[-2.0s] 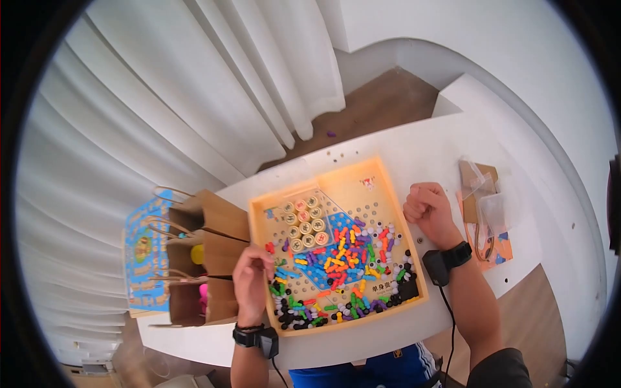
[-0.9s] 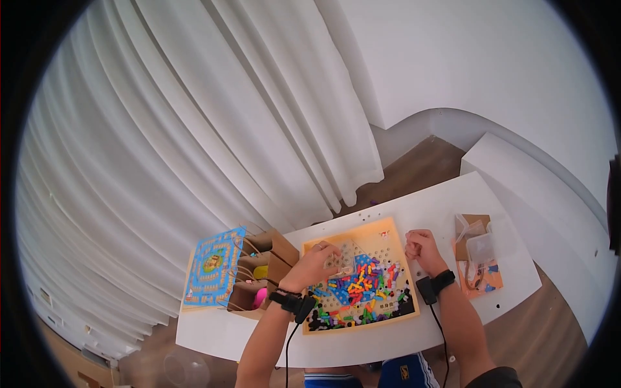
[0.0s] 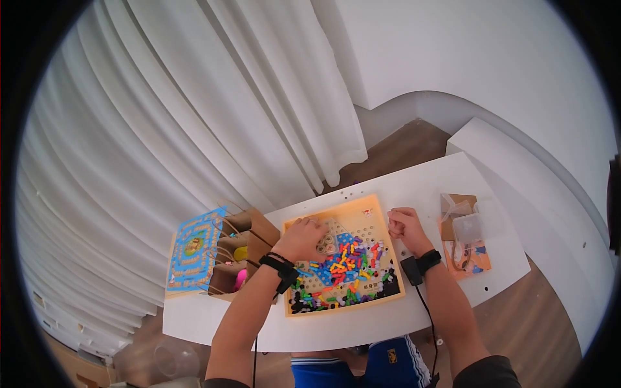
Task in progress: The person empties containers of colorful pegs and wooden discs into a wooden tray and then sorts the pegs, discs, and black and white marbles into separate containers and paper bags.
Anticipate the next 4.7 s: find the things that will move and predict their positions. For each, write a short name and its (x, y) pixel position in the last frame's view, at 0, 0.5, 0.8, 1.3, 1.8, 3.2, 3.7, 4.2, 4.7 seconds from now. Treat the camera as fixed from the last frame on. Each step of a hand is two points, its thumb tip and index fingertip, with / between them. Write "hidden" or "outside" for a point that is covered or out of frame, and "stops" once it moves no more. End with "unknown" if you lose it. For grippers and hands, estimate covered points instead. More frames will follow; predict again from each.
clear box of wooden discs: (320, 236) (321, 239) (333, 242) (382, 227) (398, 220) (393, 226) stops
clear plastic box with hinged lid: hidden hidden hidden hidden hidden hidden (503, 205) (354, 260) (322, 252)
left hand: (325, 256)/(323, 232) (321, 257)/(315, 239) (329, 267)/(322, 246) (385, 247)/(372, 225) (297, 248)/(298, 252) (298, 262)/(298, 265) (301, 262)/(300, 264) (327, 282)/(316, 247) (309, 261)/(312, 245)
right hand: (390, 213)/(397, 225) (390, 213)/(395, 225) (385, 216)/(386, 226) (389, 228)/(388, 201) (404, 216)/(413, 200) (482, 228)/(497, 208) (495, 201)/(507, 179) (368, 247)/(366, 230) (351, 245)/(346, 223)

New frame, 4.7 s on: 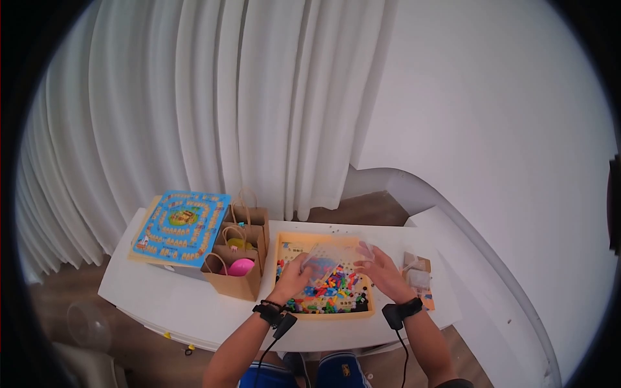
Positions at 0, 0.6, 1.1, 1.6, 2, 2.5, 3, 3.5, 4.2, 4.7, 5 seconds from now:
clear plastic box with hinged lid: (330, 263) (312, 259) stops
left hand: (311, 269)/(315, 257) (288, 265)/(290, 261) (282, 277)/(292, 263) (282, 277)/(293, 264) (281, 278)/(294, 266) (284, 278)/(298, 270) (291, 275)/(301, 268) (291, 280)/(296, 274) (291, 278)/(293, 274) (300, 273)/(302, 265) (301, 284)/(302, 278)
right hand: (366, 260)/(359, 245) (331, 224)/(329, 226) (325, 230)/(334, 232) (351, 223)/(355, 237) (379, 241)/(378, 248) (378, 250)/(378, 253) stops

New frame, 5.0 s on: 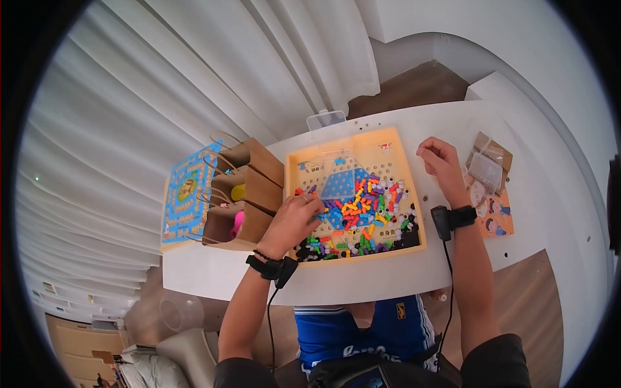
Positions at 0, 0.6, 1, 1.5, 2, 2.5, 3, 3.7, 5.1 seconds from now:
left hand: (319, 221)/(318, 212) (317, 216)/(317, 209) (315, 187)/(315, 179) (318, 208)/(316, 202) (300, 204)/(300, 199) (305, 210)/(304, 205) (334, 212)/(337, 203) (333, 217)/(336, 210) (358, 202)/(357, 196)

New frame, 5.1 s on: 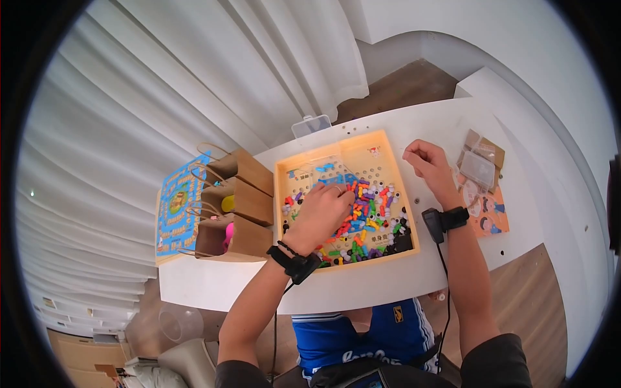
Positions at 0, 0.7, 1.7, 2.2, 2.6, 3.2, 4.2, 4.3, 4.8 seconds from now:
left hand: (348, 209)/(347, 203) (348, 193)/(349, 188) (286, 197)/(289, 208) (278, 199)/(287, 216) (277, 199)/(286, 217) (274, 210)/(283, 224) (351, 325)/(342, 311) stops
right hand: (406, 154)/(408, 160) (406, 154)/(408, 160) (407, 156)/(409, 160) (404, 158)/(404, 162) (402, 159)/(403, 163) (404, 159)/(405, 163) (356, 238)/(356, 232) (356, 236)/(356, 230) (349, 229)/(344, 222)

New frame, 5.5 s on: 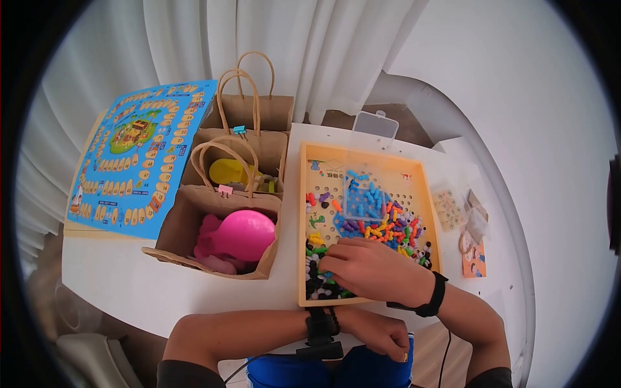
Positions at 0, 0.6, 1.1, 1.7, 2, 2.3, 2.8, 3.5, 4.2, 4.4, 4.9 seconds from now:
right hand: (339, 277)/(330, 268) (369, 252)/(360, 241) (397, 269)/(392, 261) (423, 243)/(419, 235) (407, 242)/(406, 235) (397, 244)/(396, 239) (402, 194)/(399, 185) (390, 230)/(385, 218) (417, 215)/(415, 209) (400, 231)/(397, 223) (386, 240)/(387, 231)

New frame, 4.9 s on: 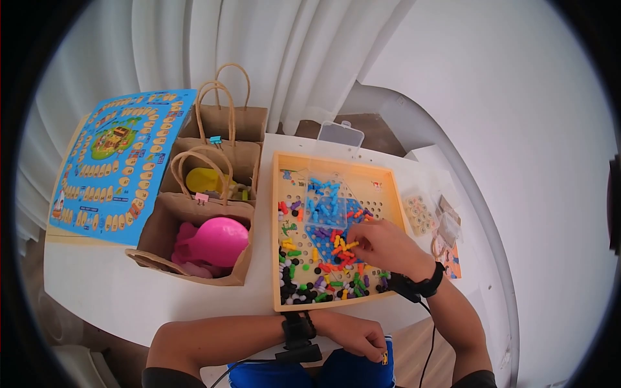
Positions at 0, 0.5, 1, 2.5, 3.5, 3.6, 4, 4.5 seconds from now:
yellow peg: hidden hidden hidden (343, 251) (343, 251) (343, 251) (342, 250) (332, 195)
right hand: (358, 245)/(358, 236) (348, 235)/(354, 229) (357, 246)/(357, 236) (368, 251)/(365, 241) (354, 234)/(348, 222) (351, 247)/(342, 235) (349, 256)/(341, 247) (356, 215)/(354, 199)

